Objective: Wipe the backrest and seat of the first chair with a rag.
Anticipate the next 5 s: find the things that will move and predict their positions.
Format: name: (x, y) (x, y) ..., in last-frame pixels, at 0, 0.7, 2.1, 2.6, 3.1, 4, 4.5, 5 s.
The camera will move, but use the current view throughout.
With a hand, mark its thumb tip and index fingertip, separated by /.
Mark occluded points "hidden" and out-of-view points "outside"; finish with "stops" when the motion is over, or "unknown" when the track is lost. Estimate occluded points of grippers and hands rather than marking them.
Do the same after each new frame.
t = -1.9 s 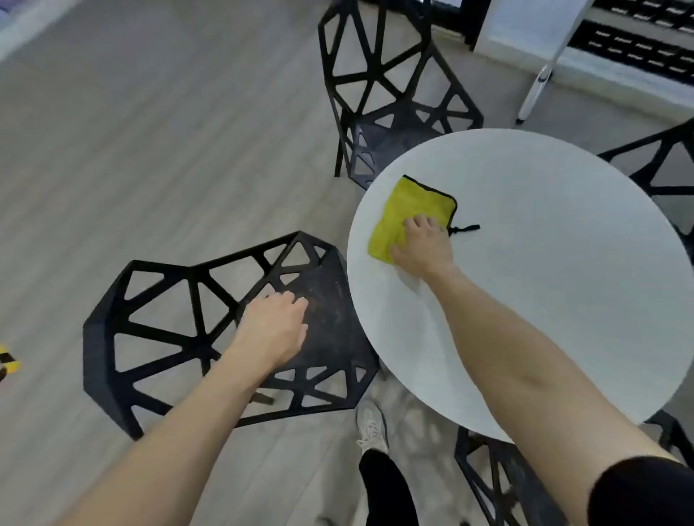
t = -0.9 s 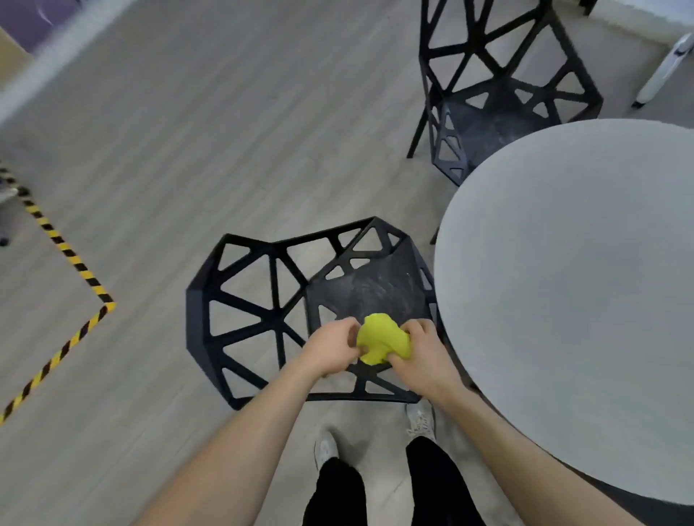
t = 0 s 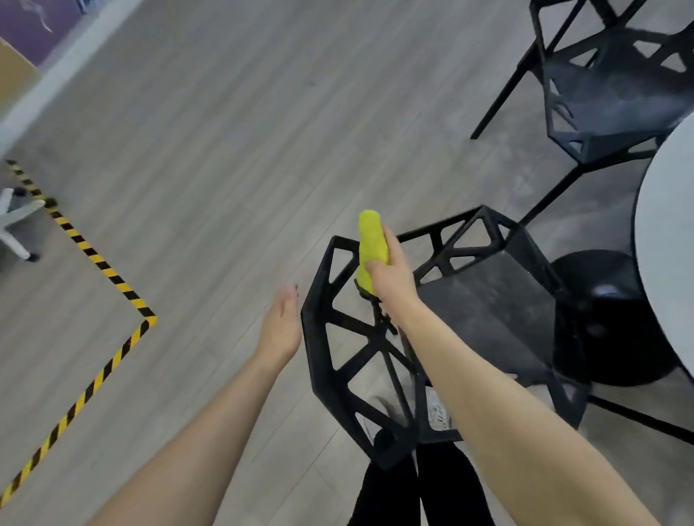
yellow rag with black trim: (372, 252) (335, 338) (362, 303) (376, 292) (375, 292) (378, 343) (360, 361) (359, 368)
left hand: (294, 284)/(301, 287) (291, 311)/(309, 303) (292, 307)/(308, 302) (287, 306)/(308, 299) (286, 307)/(303, 297) (288, 304)/(298, 293) stops
right hand: (371, 265)/(376, 222) (360, 376)/(328, 336) (386, 328)/(366, 290) (371, 309)/(370, 293) (368, 297)/(373, 281) (371, 330)/(375, 322) (357, 356)/(356, 342) (356, 374)/(352, 356)

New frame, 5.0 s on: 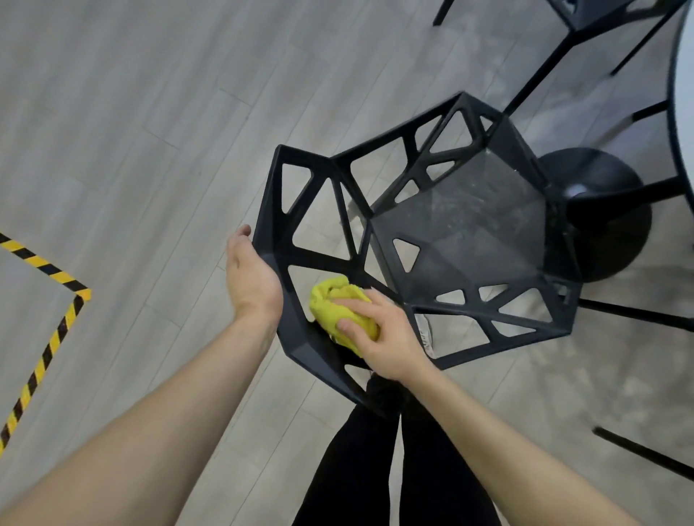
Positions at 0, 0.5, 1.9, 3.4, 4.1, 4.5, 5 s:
yellow rag with black trim: (342, 311) (306, 304) (292, 328) (373, 383) (417, 398) (423, 413) (406, 361)
left hand: (237, 241)/(254, 227) (250, 208)/(274, 204) (288, 213)/(278, 247) (245, 282)/(266, 269) (242, 286)/(269, 274) (247, 290)/(265, 277) (243, 300)/(261, 296)
right hand: (339, 318)/(331, 298) (298, 301)/(296, 275) (276, 350)/(316, 318) (373, 386)/(372, 362) (408, 376)/(407, 365) (410, 407)/(411, 386) (407, 372)/(395, 353)

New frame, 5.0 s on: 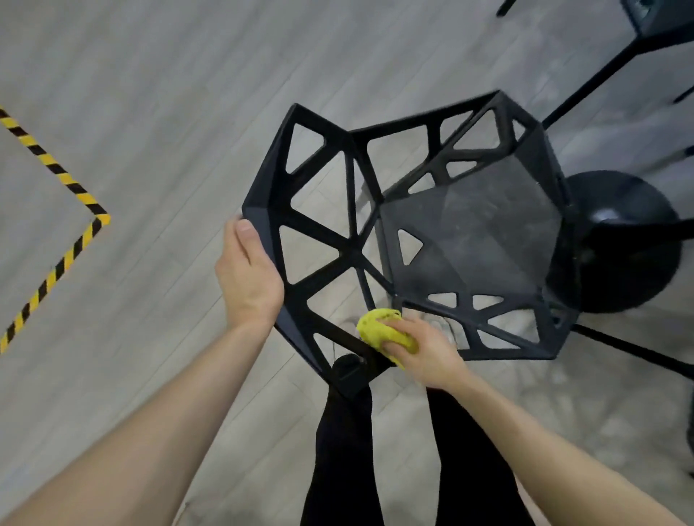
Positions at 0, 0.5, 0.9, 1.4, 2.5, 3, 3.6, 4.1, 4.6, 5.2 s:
yellow rag with black trim: (385, 332) (388, 327) (392, 275) (241, 221) (320, 113) (299, 217) (368, 193) (374, 181) (399, 201) (372, 236)
left hand: (236, 228)/(255, 232) (235, 219)/(254, 226) (232, 225)/(255, 216) (233, 247)/(250, 241) (227, 231)/(260, 223) (238, 231)/(252, 220) (279, 116)/(298, 159) (279, 117)/(298, 162) (277, 113)/(299, 159) (270, 115)/(291, 165)
right hand: (383, 342)/(376, 323) (386, 319)/(380, 299) (389, 266)/(391, 254) (258, 235)/(238, 206) (315, 125)/(317, 91) (306, 236)/(296, 205) (371, 184)/(380, 173) (375, 179)/(384, 167) (398, 201)/(406, 195) (369, 234)/(376, 223)

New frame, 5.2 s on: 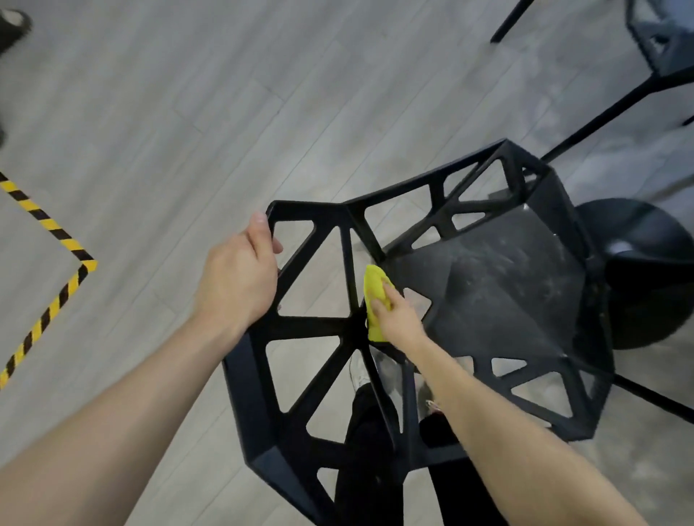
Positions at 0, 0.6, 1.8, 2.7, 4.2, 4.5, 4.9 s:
yellow rag with black trim: (376, 302) (390, 242) (373, 256) (393, 361) (400, 458) (433, 423) (446, 419)
left hand: (254, 209)/(281, 255) (257, 206)/(286, 242) (259, 205)/(280, 249) (258, 204)/(272, 251) (273, 441)/(235, 411) (257, 425)/(220, 395) (240, 412)/(206, 377)
right hand: (373, 301)/(379, 285) (397, 241)/(399, 224) (376, 252)/(375, 235) (393, 354)/(395, 337) (401, 462)/(393, 423) (448, 439)/(434, 408) (455, 440)/(456, 410)

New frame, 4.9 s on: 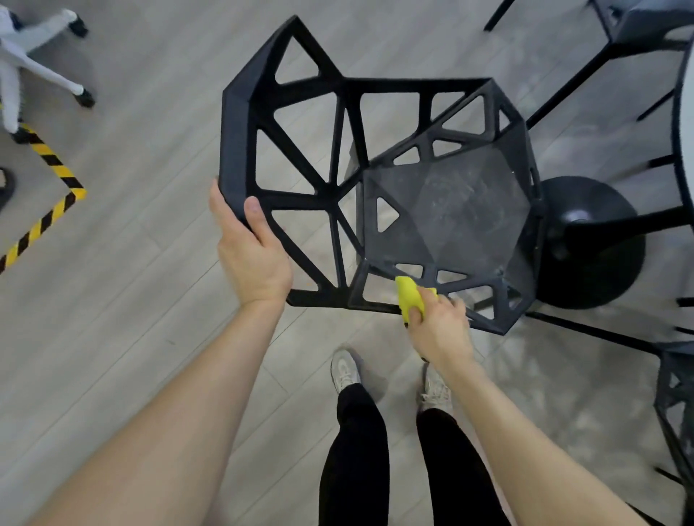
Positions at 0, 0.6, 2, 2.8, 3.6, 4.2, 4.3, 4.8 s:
yellow rag with black trim: (412, 298) (349, 305) (382, 316) (339, 301) (383, 338) (409, 350) (409, 353) (381, 307)
left hand: (243, 199)/(214, 181) (220, 185)/(201, 166) (219, 234)/(212, 224) (208, 226)/(210, 226) (309, 297)/(328, 310) (299, 298)/(321, 299) (291, 294)/(314, 296) (348, 292)/(342, 281)
right hand: (418, 312)/(422, 294) (336, 309)/(358, 288) (391, 337)/(388, 294) (352, 331)/(332, 283) (398, 367)/(380, 324) (436, 377)/(398, 342) (428, 376)/(399, 337) (378, 329)/(381, 292)

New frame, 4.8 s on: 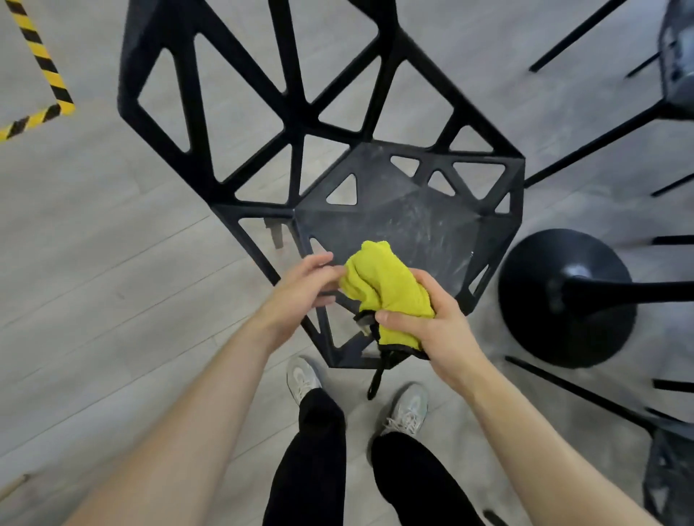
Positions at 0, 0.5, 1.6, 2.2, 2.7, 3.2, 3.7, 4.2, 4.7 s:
yellow rag with black trim: (386, 295) (407, 228) (466, 118) (447, 72) (444, 63) (459, 94) (502, 169) (502, 185) (498, 179)
left hand: (348, 271)/(342, 260) (373, 211)/(370, 205) (405, 8)/(391, 51) (403, 8)/(391, 49) (402, 6)/(389, 49) (410, 13)/(389, 45) (481, 119)/(497, 68) (493, 118)/(481, 79) (493, 114)/(484, 77)
right hand: (376, 320)/(389, 279) (428, 222)/(439, 198) (477, 89)/(488, 96) (459, 22)/(463, 32) (445, 14)/(455, 18) (468, 59)/(478, 62) (506, 148)/(508, 148) (515, 158)/(528, 165) (516, 146)/(528, 145)

